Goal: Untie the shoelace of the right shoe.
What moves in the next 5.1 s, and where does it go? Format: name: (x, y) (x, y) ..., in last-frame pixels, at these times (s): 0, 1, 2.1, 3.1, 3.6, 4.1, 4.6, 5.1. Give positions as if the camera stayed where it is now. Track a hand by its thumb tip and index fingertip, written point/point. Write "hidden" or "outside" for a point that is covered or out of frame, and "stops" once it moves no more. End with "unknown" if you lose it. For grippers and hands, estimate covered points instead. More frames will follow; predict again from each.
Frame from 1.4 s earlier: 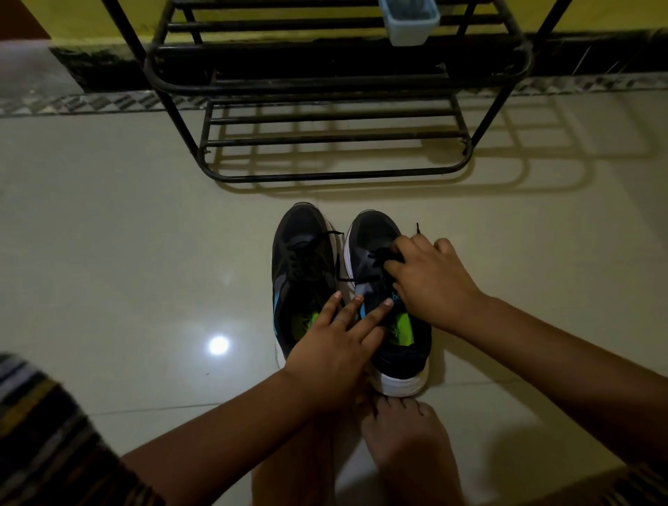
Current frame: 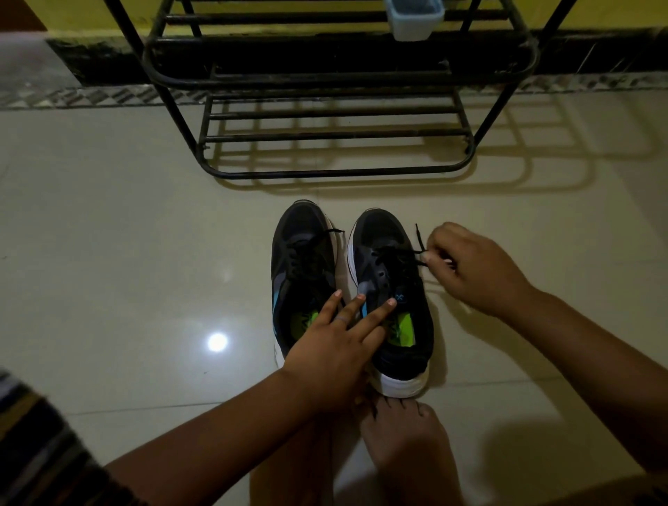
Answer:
black shoelace: (403, 258) (391, 266) (404, 261) (401, 261) (394, 263) (400, 260) (391, 253) (380, 258)
left hand: (374, 372)/(390, 317) (375, 369)/(386, 322) (377, 366)/(373, 291) (375, 360)/(370, 294) (380, 360)/(380, 297) stops
right hand: (426, 252)/(433, 257) (395, 285)/(391, 261) (410, 285)/(390, 250) (393, 316)/(386, 318) (396, 275)/(393, 273) (412, 262)/(395, 254) (411, 218)/(401, 190) (394, 268)/(385, 244)

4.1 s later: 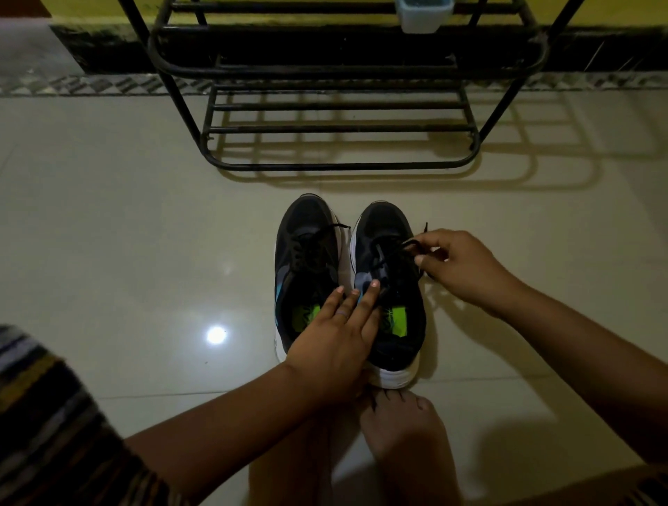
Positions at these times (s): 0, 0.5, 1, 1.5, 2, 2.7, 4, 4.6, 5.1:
black shoelace: (403, 255) (394, 246) (383, 252) (390, 237) (395, 224) (380, 253) (384, 250) (403, 242) (392, 243)
right hand: (414, 256)/(397, 249) (415, 211)/(406, 184) (396, 262)/(388, 238) (402, 222)/(402, 228) (408, 195)/(406, 191) (403, 273)/(385, 244) (393, 247)/(392, 240) (441, 222)/(435, 226) (405, 240)/(397, 228)

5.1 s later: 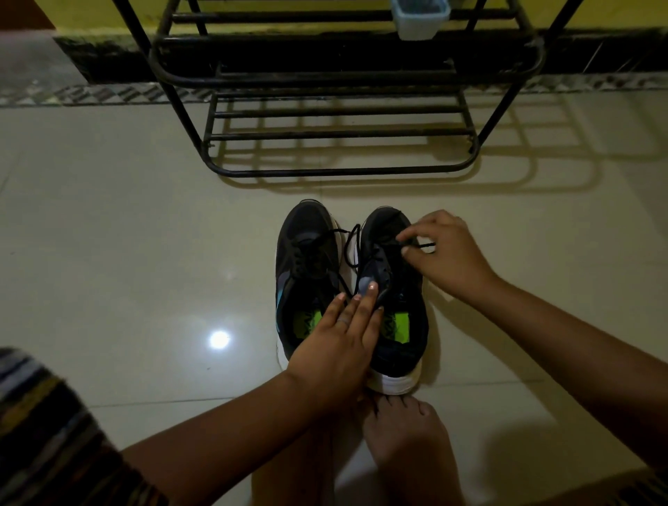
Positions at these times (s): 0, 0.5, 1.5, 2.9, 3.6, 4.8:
black shoelace: (392, 248) (386, 252) (420, 243) (419, 256) (410, 259) (422, 252)
right hand: (405, 245)/(397, 233) (397, 251)/(395, 255) (502, 206)/(507, 195) (440, 249)/(437, 236) (412, 277)/(419, 261) (459, 218)/(455, 218)

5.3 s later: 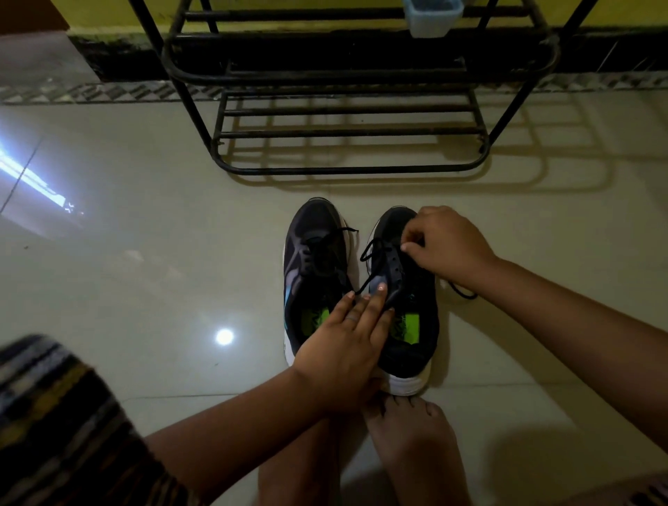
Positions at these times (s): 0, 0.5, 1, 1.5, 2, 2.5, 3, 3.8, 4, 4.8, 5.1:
black shoelace: (399, 254) (395, 253) (435, 257) (435, 259) (395, 257) (451, 252) (404, 249) (446, 261) (444, 260) (439, 200) (456, 244)
left hand: (397, 368)/(395, 294) (392, 363)/(394, 294) (385, 368)/(388, 300) (382, 369)/(384, 303) (392, 363)/(396, 293) stops
right hand: (402, 240)/(402, 238) (403, 249)/(405, 246) (446, 221)/(455, 227) (467, 222)/(468, 210) (404, 244)/(403, 241) (505, 202)/(501, 208) (408, 242)/(409, 211) (464, 233)/(459, 239) (440, 227)/(439, 229) (469, 141)/(454, 152) (443, 179)/(440, 192)

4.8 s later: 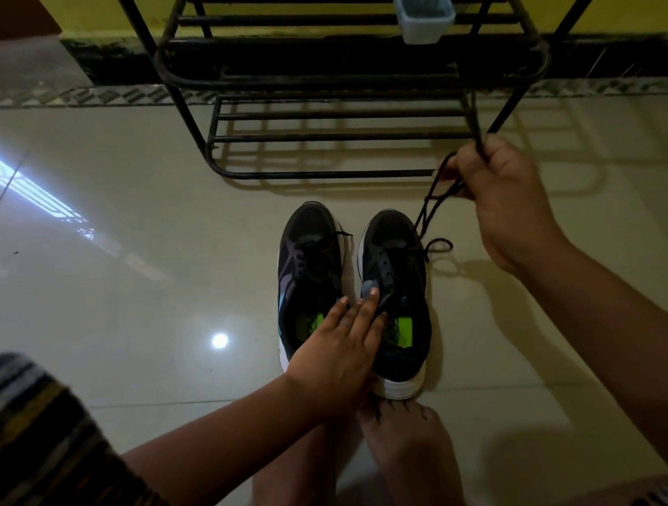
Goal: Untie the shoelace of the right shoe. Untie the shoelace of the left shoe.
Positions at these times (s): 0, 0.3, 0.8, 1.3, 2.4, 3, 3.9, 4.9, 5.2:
black shoelace: (432, 204) (449, 248) (423, 248) (450, 213) (424, 251) (385, 301) (474, 313) (501, 300) (501, 300)
left hand: (386, 366)/(385, 299) (385, 365)/(387, 299) (374, 379)/(375, 316) (375, 375)/(375, 312) (374, 368)/(375, 306) (376, 367)/(373, 302) (377, 378)/(376, 308) (394, 371)/(389, 299) (327, 286)/(290, 245)
right hand: (461, 147)/(446, 158) (436, 184)/(433, 197) (403, 238)/(403, 250) (477, 154)/(459, 180) (414, 245)/(428, 263) (370, 296)/(389, 308) (487, 315)/(479, 303) (409, 307)/(419, 253) (430, 296)/(402, 257)

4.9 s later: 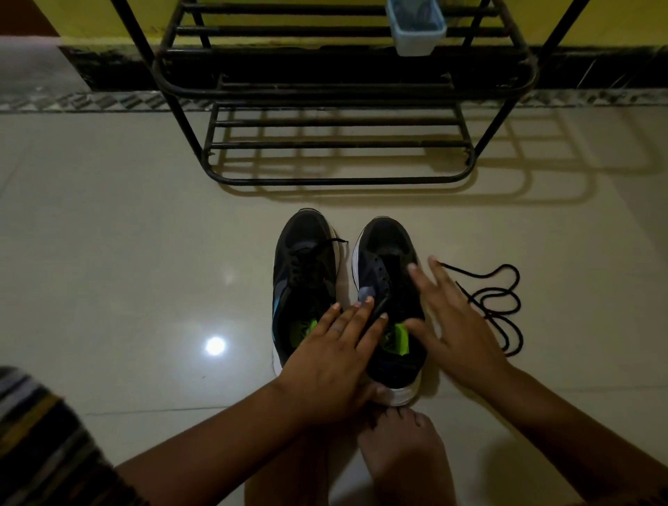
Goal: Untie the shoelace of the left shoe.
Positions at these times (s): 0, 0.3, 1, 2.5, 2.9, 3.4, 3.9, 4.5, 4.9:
black sneaker with green insole: (390, 309) (398, 312) (406, 294) stops
black sneaker with green insole: (305, 291) (313, 299) (330, 313) stops
black shoelace: (309, 263) (309, 263) (309, 263) (290, 283) (306, 285) (315, 284) (321, 286) (325, 286) (310, 286)
left hand: (387, 378)/(383, 306) (321, 293)/(284, 252) (325, 294)/(313, 296) (261, 251)/(268, 247) (315, 289)/(305, 265) (310, 292)/(320, 279) (315, 294)/(328, 282) (323, 302)/(322, 294) (295, 278)/(301, 280)
right hand: (402, 314)/(412, 261) (423, 303)/(396, 264) (363, 329)/(352, 312) (346, 384)/(343, 368) (329, 388)/(327, 345) (341, 337)/(340, 285) (329, 373)/(336, 352) (360, 405)/(330, 373) (358, 399)/(328, 367)

